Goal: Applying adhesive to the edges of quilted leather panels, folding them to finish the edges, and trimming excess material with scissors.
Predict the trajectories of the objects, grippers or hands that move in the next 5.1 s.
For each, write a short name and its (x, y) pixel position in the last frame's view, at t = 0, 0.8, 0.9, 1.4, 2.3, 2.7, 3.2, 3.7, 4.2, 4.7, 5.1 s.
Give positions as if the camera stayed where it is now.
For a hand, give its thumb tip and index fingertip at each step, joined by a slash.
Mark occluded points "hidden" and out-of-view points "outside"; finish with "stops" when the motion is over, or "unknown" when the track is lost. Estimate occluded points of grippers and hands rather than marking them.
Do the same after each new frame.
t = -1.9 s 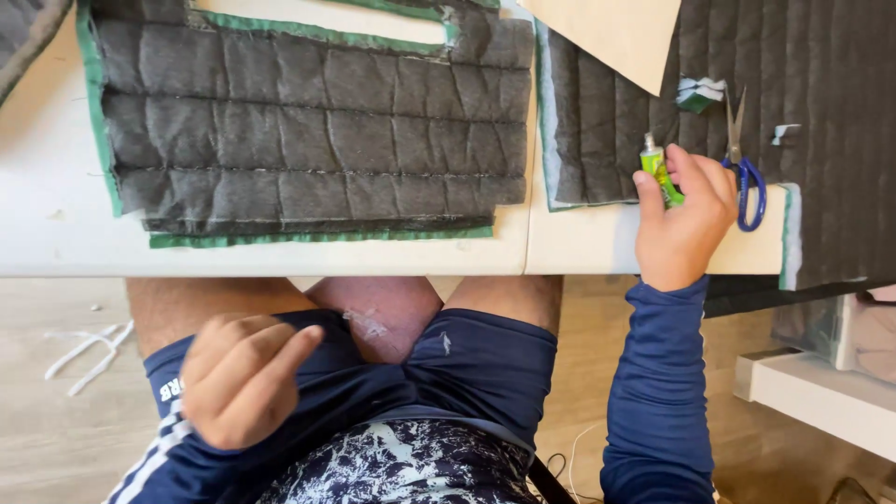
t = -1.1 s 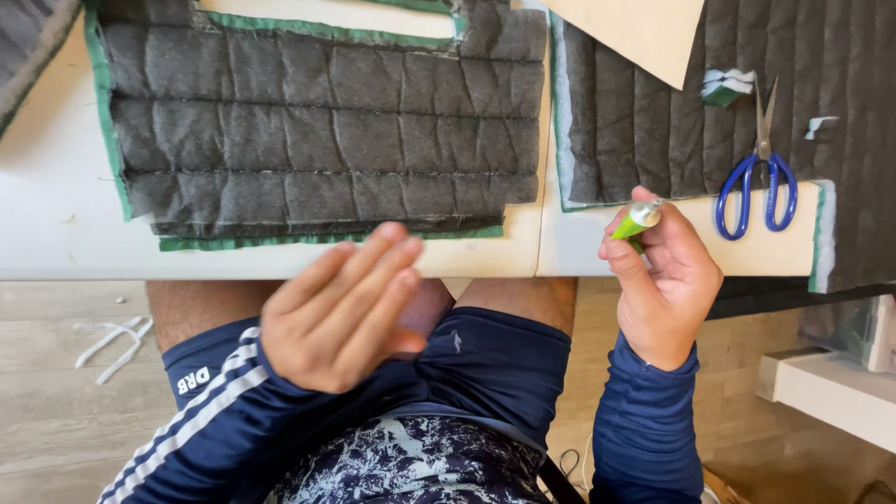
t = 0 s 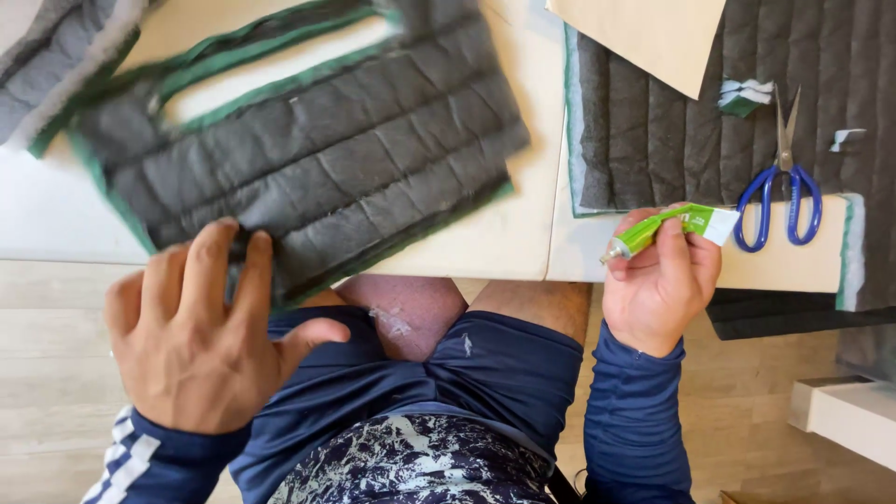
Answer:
green glue tube: (669, 225) (622, 211) (587, 164) (485, 87) (481, 85) (493, 60) (483, 85) (499, 37) (489, 76) (485, 106) (479, 94)
dark quilted panel with handle slot: (301, 147) (317, 173) (318, 172) (321, 161) (322, 167) (320, 162) (321, 163) (325, 161) stops
left hand: (348, 325)/(258, 242) (448, 170)/(440, 125) (467, 170)/(457, 104) (462, 172)/(460, 87) (464, 172)/(484, 56) (460, 172)/(483, 55) (461, 171)/(485, 52) (460, 173)/(487, 48) (454, 194)/(484, 31) (450, 194)/(492, 53) (451, 194)/(485, 45)
right hand: (677, 221)/(669, 227) (601, 226)/(606, 201) (577, 178)/(577, 155) (485, 125)/(485, 93) (480, 113)/(480, 101) (497, 80)/(492, 61) (479, 114)/(486, 93) (506, 61)/(501, 47) (481, 109)/(491, 86) (475, 143)/(476, 132) (468, 133)/(477, 135)

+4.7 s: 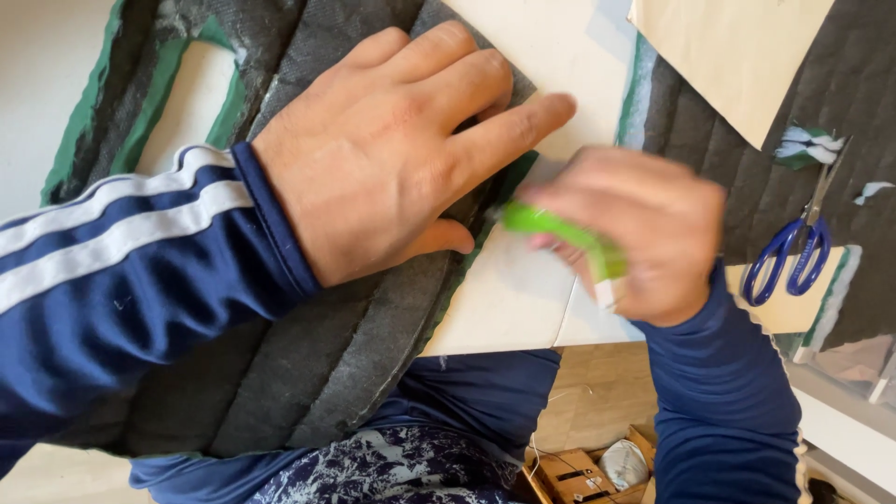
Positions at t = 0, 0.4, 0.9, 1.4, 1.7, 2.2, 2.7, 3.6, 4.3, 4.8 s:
green glue tube: (563, 231) (560, 218) (565, 205) (618, 145) (597, 154) (563, 220) (588, 189) (542, 255) (579, 229) (550, 253)
left hand: (462, 261)/(559, 99) (462, 260)/(548, 81) (465, 257)/(548, 79) (462, 253)/(505, 151) (464, 253)/(493, 147) (464, 255)/(484, 152) (462, 255)/(489, 149) (432, 288)/(494, 139) stops
right hand: (514, 226)/(517, 211) (512, 222)/(518, 214) (512, 200)/(525, 204) (601, 155)/(580, 133) (566, 144)/(564, 132) (520, 209)/(517, 191) (552, 170)/(544, 166) (493, 253)/(494, 236) (555, 226)/(541, 194) (510, 242)/(502, 230)

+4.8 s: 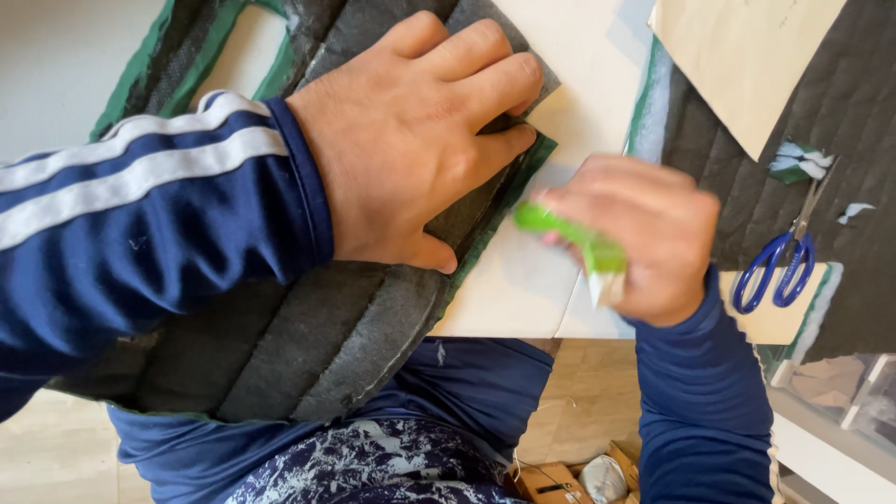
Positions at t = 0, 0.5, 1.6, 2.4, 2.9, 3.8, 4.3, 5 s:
green glue tube: (571, 234) (578, 215) (641, 165) (536, 259) (549, 231) (562, 224) (698, 166) (580, 214)
dark quilted panel with handle slot: (311, 176) (308, 177) (323, 189) (317, 172) (322, 165) (326, 170) (335, 166) (358, 97)
left hand: (443, 270)/(523, 127) (444, 275)/(524, 124) (478, 217)/(541, 74) (440, 294)/(496, 126) (435, 298)/(498, 126) (433, 304)/(498, 133) (443, 301)/(503, 127) (449, 290)/(492, 146)
right hand: (534, 222)/(525, 211) (532, 207)/(533, 190) (628, 173)/(592, 144) (503, 263)/(496, 217) (515, 236)/(504, 197) (538, 210)/(527, 196) (694, 181)/(658, 121) (537, 209)/(534, 193)

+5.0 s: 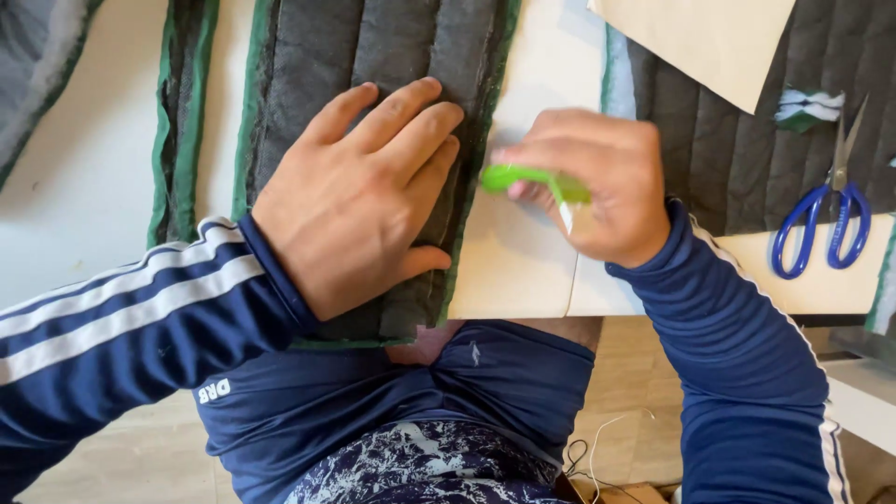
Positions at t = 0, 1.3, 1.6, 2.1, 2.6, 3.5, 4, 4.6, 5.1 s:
green glue tube: (535, 178) (529, 141) (551, 138) (522, 146) (562, 126) (516, 192) (511, 217) (536, 164) (514, 246)
dark quilted panel with handle slot: (336, 112) (332, 117) (331, 113) (327, 115) (323, 118) (319, 126) (320, 128) (333, 122) (343, 132)
left hand: (443, 269)/(454, 134) (442, 274)/(456, 133) (437, 273)/(452, 133) (438, 278)/(452, 132) (434, 277)/(450, 133) (436, 276)/(450, 134) (436, 275)/(451, 134) (433, 230)/(423, 152) (440, 307)/(446, 205)
right hand: (497, 180)/(489, 165) (492, 132)/(493, 118) (522, 134)/(516, 115) (488, 136)/(478, 142) (538, 118)/(522, 119) (481, 186)/(473, 172) (514, 245)/(471, 200) (518, 172)/(509, 148) (480, 252)/(471, 228)

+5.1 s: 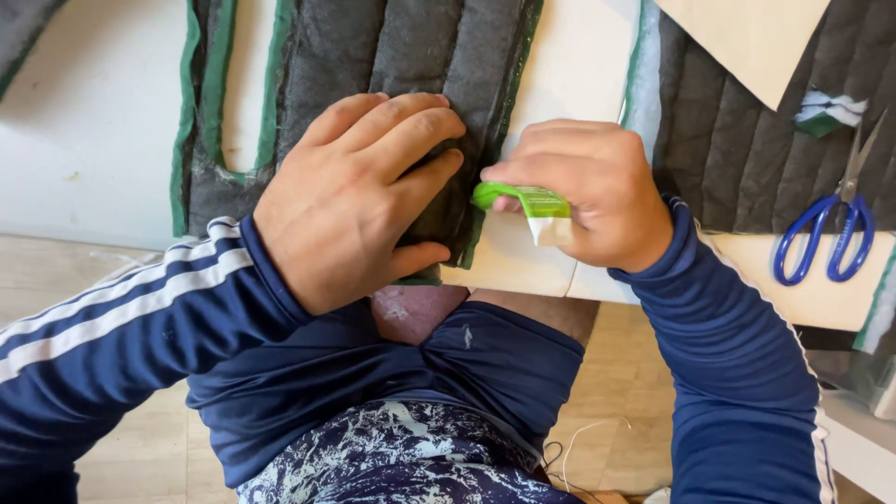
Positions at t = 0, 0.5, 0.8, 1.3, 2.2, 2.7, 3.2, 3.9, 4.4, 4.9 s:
green glue tube: (526, 200) (508, 244) (506, 251) (513, 238) (527, 250) (529, 233) (524, 235) (539, 202) (539, 174) (547, 154)
dark quilted panel with handle slot: (364, 63) (362, 83) (357, 86) (356, 80) (351, 81) (349, 87) (349, 87) (346, 90) stops
right hand: (491, 203)/(484, 178) (486, 261)/(468, 228) (472, 265)/(459, 233) (481, 244)/(470, 217) (505, 263)/(482, 229) (492, 237)/(485, 213) (495, 243)/(483, 212) (500, 203)/(495, 180) (500, 179)/(498, 157) (555, 140)/(503, 136)

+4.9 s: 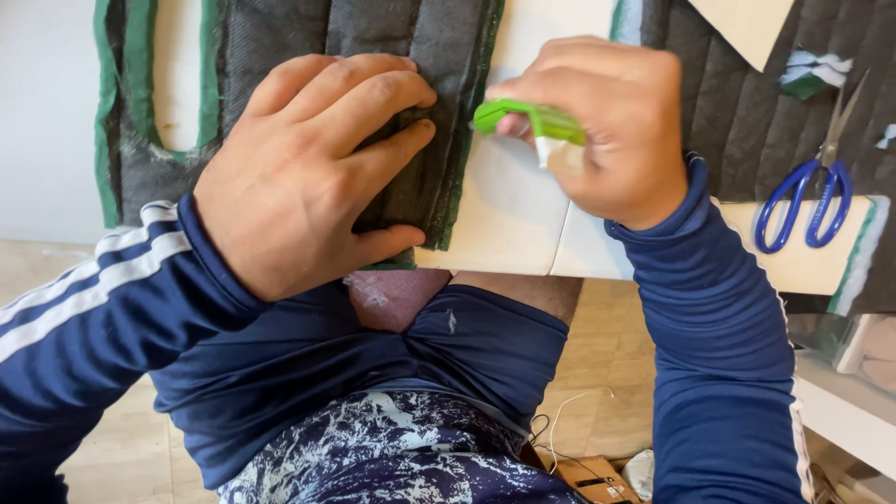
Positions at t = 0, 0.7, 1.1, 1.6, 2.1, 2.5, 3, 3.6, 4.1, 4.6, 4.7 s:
green glue tube: (532, 118) (531, 121) (517, 167) (846, 67) (885, 179) (802, 170) (804, 171) (817, 172) (852, 397) (822, 488) (791, 498)
dark quilted panel with handle slot: (300, 45) (304, 40) (303, 43) (305, 41) (295, 69) (302, 69) (318, 124) stops
left hand: (414, 246)/(429, 127) (415, 245)/(430, 126) (415, 245)/(428, 129) (424, 244)/(430, 128) (385, 277)/(352, 232) (374, 170)/(385, 92) outside outside (734, 347)/(763, 344) outside/(751, 494) (714, 494)/(591, 452)
right hand: (540, 101)/(484, 96) (522, 104)/(488, 98) (473, 173)/(473, 138) (894, 74)/(770, 93) (890, 165)/(808, 139) (809, 153)/(779, 127) (825, 164)/(827, 101) (840, 164)/(812, 109) (854, 410)/(815, 319) outside/(756, 404) outside/(738, 414)

